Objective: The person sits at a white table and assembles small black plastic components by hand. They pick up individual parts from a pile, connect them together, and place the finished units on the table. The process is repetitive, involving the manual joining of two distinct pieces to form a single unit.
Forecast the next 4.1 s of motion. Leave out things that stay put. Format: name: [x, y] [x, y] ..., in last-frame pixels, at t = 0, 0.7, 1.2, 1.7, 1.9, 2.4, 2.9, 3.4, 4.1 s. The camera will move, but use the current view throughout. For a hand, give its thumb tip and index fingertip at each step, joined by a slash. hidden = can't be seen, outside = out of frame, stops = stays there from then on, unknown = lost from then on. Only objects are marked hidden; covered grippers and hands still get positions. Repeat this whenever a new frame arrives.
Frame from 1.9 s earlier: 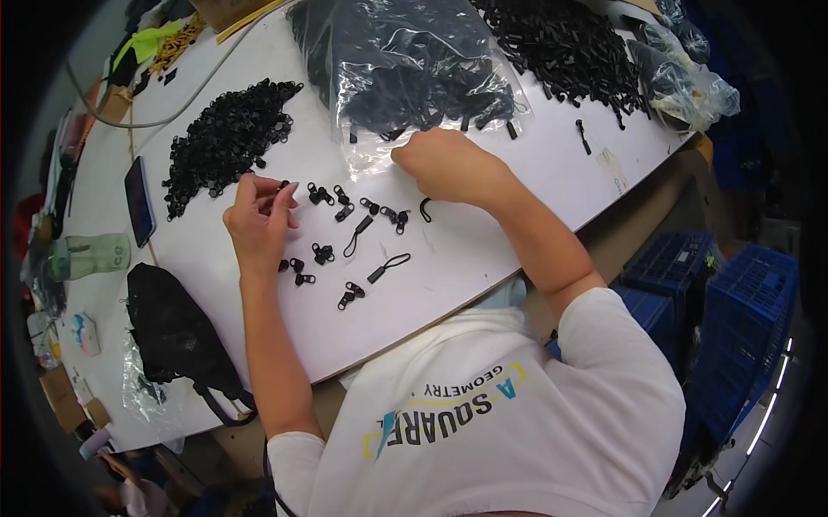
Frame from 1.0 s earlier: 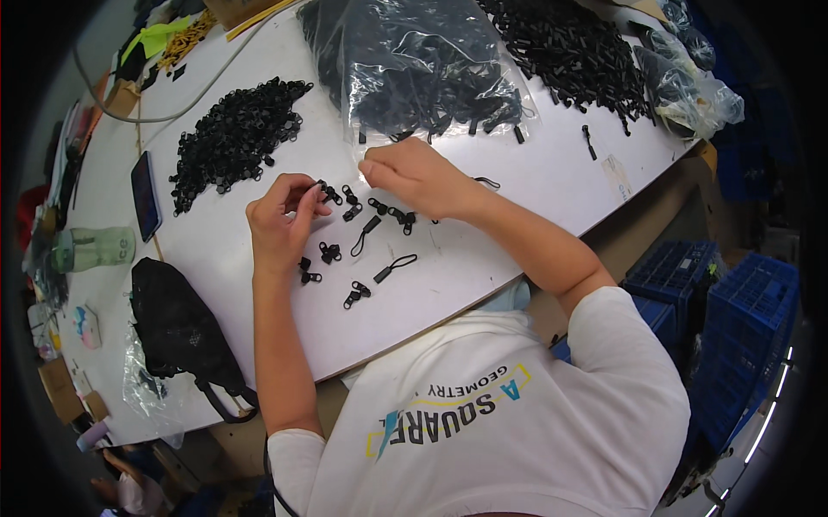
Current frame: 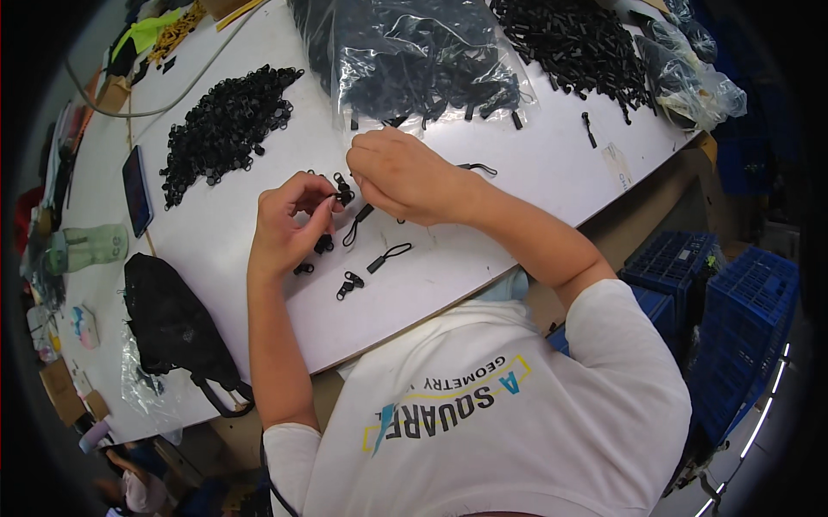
black zipper slider: [342, 195] [346, 199] [345, 208] [346, 189] [347, 184] [341, 187] [341, 180] [350, 173] [345, 171]
left hand: [329, 201]/[331, 194] [329, 204]/[334, 198] [335, 213]/[338, 204] [338, 194]/[337, 193] [341, 187]/[347, 198] [327, 171]/[332, 171] [329, 177]/[325, 170] [339, 183]/[341, 165] [333, 179]/[331, 174]
right hand: [362, 183]/[367, 180] [357, 194]/[360, 188] [355, 214]/[360, 218] [354, 201]/[360, 191] [351, 201]/[361, 185] [351, 207]/[371, 192] [350, 198]/[362, 189] [367, 185]/[371, 174] [356, 187]/[368, 177]

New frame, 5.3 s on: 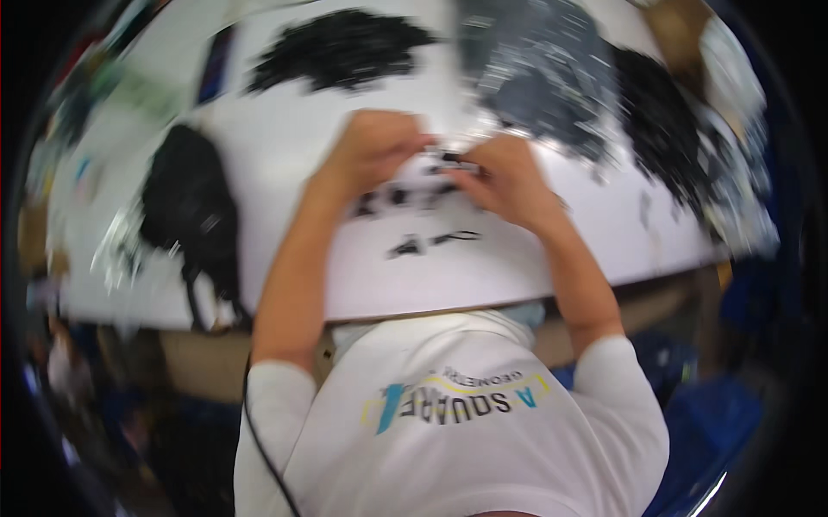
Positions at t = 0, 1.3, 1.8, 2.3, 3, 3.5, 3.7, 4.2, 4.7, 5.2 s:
black cord zipper pull: [452, 238] [442, 236] [462, 229] [483, 222] [482, 186] [482, 146] [473, 167] [453, 149] [451, 153] [448, 157]
black zipper slider: [401, 249] [401, 249] [401, 249] [402, 245] [403, 226] [425, 121] [435, 131] [441, 152] [447, 153] [449, 154]
black cord zipper pull: [437, 194] [421, 205] [427, 218] stops
small bunch of black zipper sliders: [397, 196] [430, 193] [426, 205] stops
left hand: [422, 144]/[410, 146] [434, 217]/[441, 167] [373, 260]/[355, 241] [395, 252]/[387, 239] [388, 225]/[387, 221] [416, 121]/[416, 119] [422, 131]/[423, 129] [429, 140]/[426, 143] [439, 148]/[431, 156] [444, 147]/[436, 166]
right hand: [450, 180]/[467, 166] [450, 259]/[446, 192] [451, 245]/[450, 233] [477, 228]/[473, 220] [475, 180]/[457, 183] [473, 155]/[460, 157] [472, 156]/[467, 169] [458, 156]/[457, 148] [452, 169]/[452, 162] [442, 172]/[463, 171]

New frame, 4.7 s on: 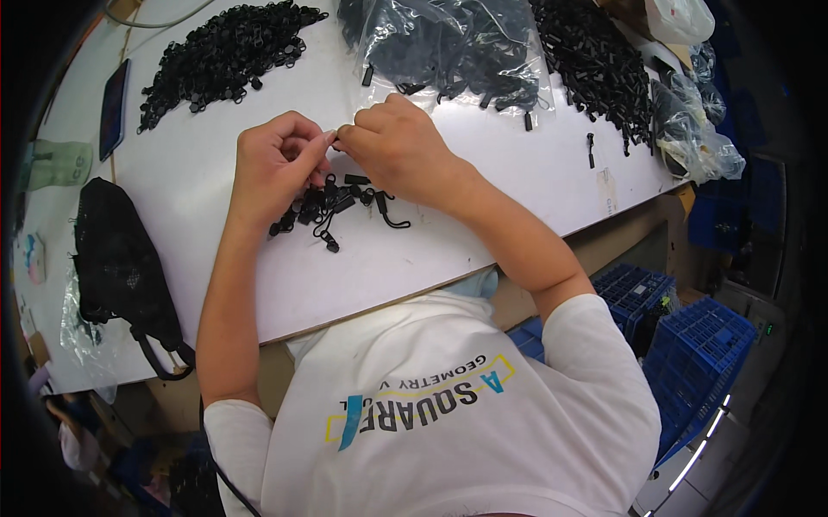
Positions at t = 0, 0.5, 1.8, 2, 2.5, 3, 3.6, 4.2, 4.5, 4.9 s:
black cord zipper pull: [343, 136] [342, 140] [353, 143] [354, 144] [381, 148] [360, 151] [324, 154] hidden hidden hidden
black zipper slider: [335, 138] [337, 139] hidden hidden [362, 135] [342, 140] [335, 158] hidden hidden hidden
black cord zipper pull: [388, 215] [388, 215] [388, 215] [388, 215] [388, 215] [388, 215] [388, 215] [388, 215] [386, 210] [412, 201]
left hand: [330, 134]/[323, 145] [332, 131]/[331, 154] [332, 155]/[344, 131] [338, 151]/[349, 130] [351, 143]/[352, 136] [343, 135]/[332, 125] [311, 143]/[302, 157] [283, 123]/[273, 132] [288, 119]/[273, 131] [340, 173]/[320, 153]
right hand: [351, 152]/[350, 144] [339, 159]/[363, 151] [354, 160]/[368, 150] [360, 158]/[373, 147] [361, 152]/[376, 146] [350, 163]/[368, 161] [344, 173]/[374, 168] [498, 126]/[520, 107] [388, 213]/[390, 175] [402, 175]/[398, 157]

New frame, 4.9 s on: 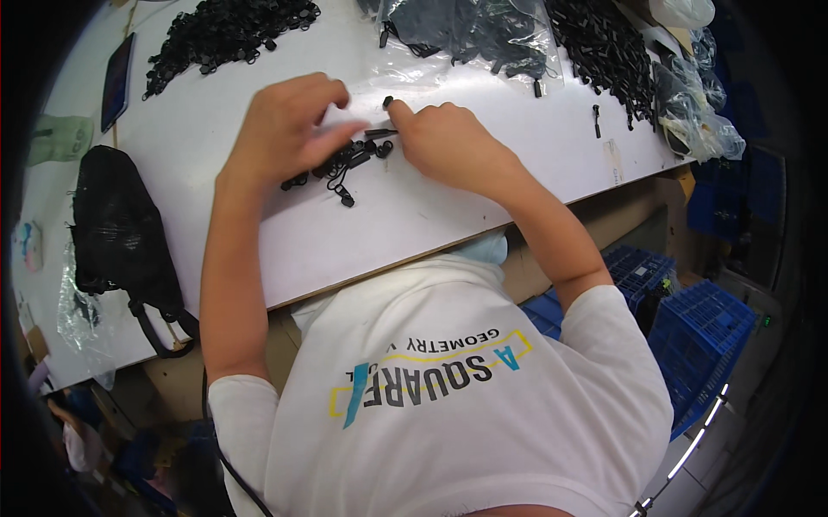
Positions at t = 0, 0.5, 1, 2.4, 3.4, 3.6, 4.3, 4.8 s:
black cord zipper pull: [430, 154] [476, 135] [363, 78] hidden [385, 107] [380, 112] [366, 100] [369, 93]
black cord zipper pull: [380, 133] [477, 88] hidden hidden hidden hidden hidden hidden
black zipper slider: hidden hidden hidden hidden [370, 111] [366, 112] [357, 99] [359, 91]
left hand: [355, 128]/[336, 108] [380, 153]/[373, 140] [334, 102]/[336, 97] [315, 130]/[315, 124] [362, 105]/[354, 127] [348, 85]/[345, 91] [342, 105]/[352, 90] [336, 87]/[340, 74]
right hand: [415, 136]/[411, 117] [454, 92]/[449, 103] [389, 83]/[355, 80] [359, 137]/[347, 132] [370, 125]/[377, 107] [371, 127]/[379, 109] [378, 113]/[378, 102] [370, 107]/[383, 100]

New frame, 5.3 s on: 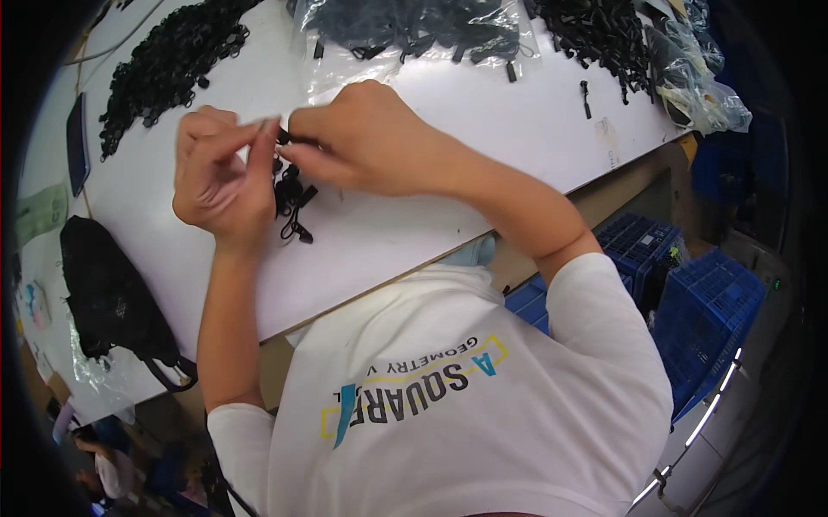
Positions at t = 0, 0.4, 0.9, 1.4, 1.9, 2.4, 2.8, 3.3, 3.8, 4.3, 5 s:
black cord zipper pull: [287, 137] [306, 138] hidden hidden hidden hidden hidden hidden hidden hidden hidden
black cord zipper pull: hidden hidden [347, 142] [333, 118] [313, 85] [315, 130] [313, 127] [311, 123] [309, 119] [305, 150] [331, 119]
black zipper slider: [281, 136] [298, 139] hidden hidden hidden hidden hidden hidden hidden hidden hidden
black zipper slider: hidden hidden [315, 140] [315, 140] [314, 124] [282, 134] [287, 138] [294, 139] [295, 119] [292, 133] [292, 122]
left hand: [285, 126]/[268, 127] [281, 138]/[276, 142] [276, 146]/[238, 150] [297, 165]/[274, 146] [314, 129]/[309, 112] [277, 130]/[276, 126] [283, 130]/[277, 135] [295, 134]/[289, 144] [287, 115]/[294, 127] [271, 113]/[279, 117] [276, 112]/[288, 127]
right hand: [301, 155]/[314, 142] [316, 145]/[332, 134] [500, 46]/[494, 37] [367, 147]/[360, 134] [333, 86]/[322, 80] [311, 129]/[323, 119] [311, 145]/[330, 130] [319, 153]/[327, 138] [308, 140]/[329, 125] [314, 145]/[327, 136] [313, 129]/[316, 117]

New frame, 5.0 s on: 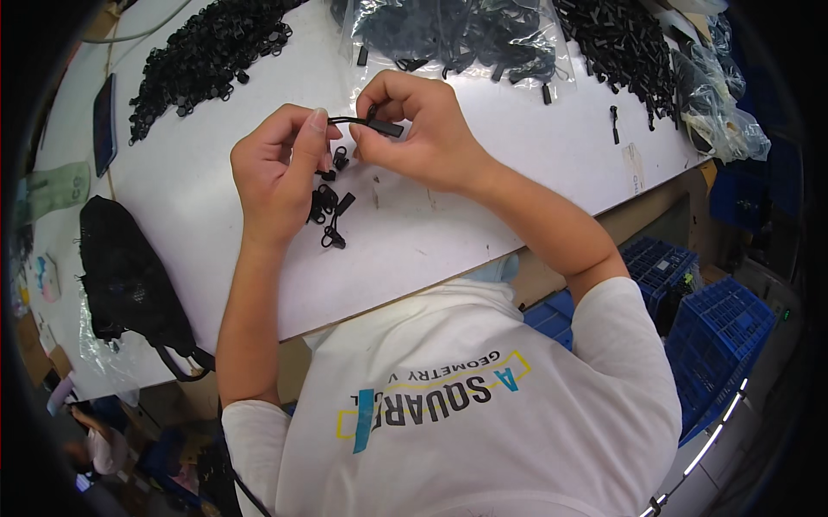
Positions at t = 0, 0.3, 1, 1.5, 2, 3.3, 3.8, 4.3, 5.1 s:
black cord zipper pull: [375, 127] [358, 125] [355, 136] [356, 132] [354, 135] [348, 138] [351, 125] [348, 133] [353, 127]
left hand: [321, 114]/[330, 130] [307, 108]/[321, 115] [338, 134]/[347, 115] [325, 137]/[337, 119] [328, 140]/[339, 120] [330, 142]/[341, 124] [323, 131]/[334, 114] [324, 128]/[329, 117] [337, 124]/[332, 105]
right hand: [355, 135]/[359, 123] [350, 146]/[354, 133] [356, 148]/[362, 135] [358, 147]/[377, 138] [355, 148]/[366, 137] [358, 153]/[371, 140] [361, 142]/[379, 132] [360, 147]/[375, 136] [350, 141]/[371, 134]

